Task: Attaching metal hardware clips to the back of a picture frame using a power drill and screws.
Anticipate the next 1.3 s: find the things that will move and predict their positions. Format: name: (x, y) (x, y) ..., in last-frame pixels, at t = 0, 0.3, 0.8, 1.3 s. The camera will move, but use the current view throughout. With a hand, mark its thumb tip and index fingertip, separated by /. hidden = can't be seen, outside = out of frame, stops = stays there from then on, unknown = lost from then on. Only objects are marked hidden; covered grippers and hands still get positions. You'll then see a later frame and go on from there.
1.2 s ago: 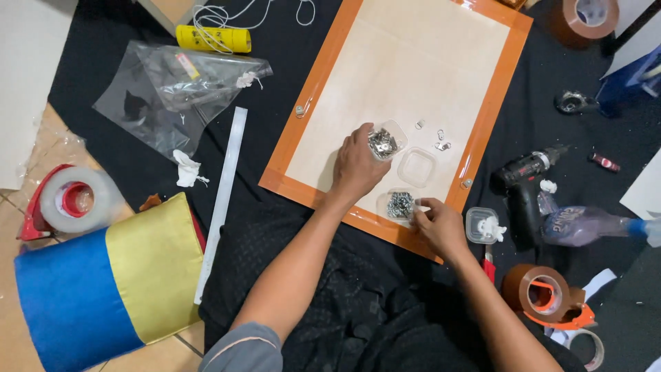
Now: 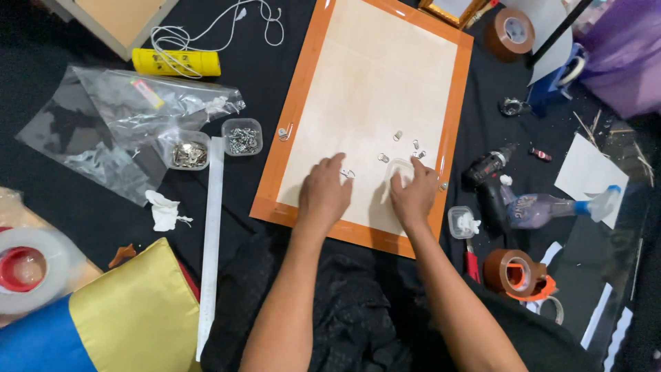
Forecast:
clear plastic lid: (402, 174) (389, 174) (348, 131) hidden
white cord: (207, 36) (207, 36) (207, 36) (175, 26)
metal D-ring hanger clip: (347, 174) (349, 174) (336, 169) (316, 160)
left hand: (346, 181)/(339, 156) (340, 183)/(341, 167) (330, 171)/(324, 170) (265, 112)/(285, 100)
right hand: (392, 175)/(408, 161) (405, 168)/(407, 167) (260, 83)/(249, 72) (268, 77)/(264, 86)

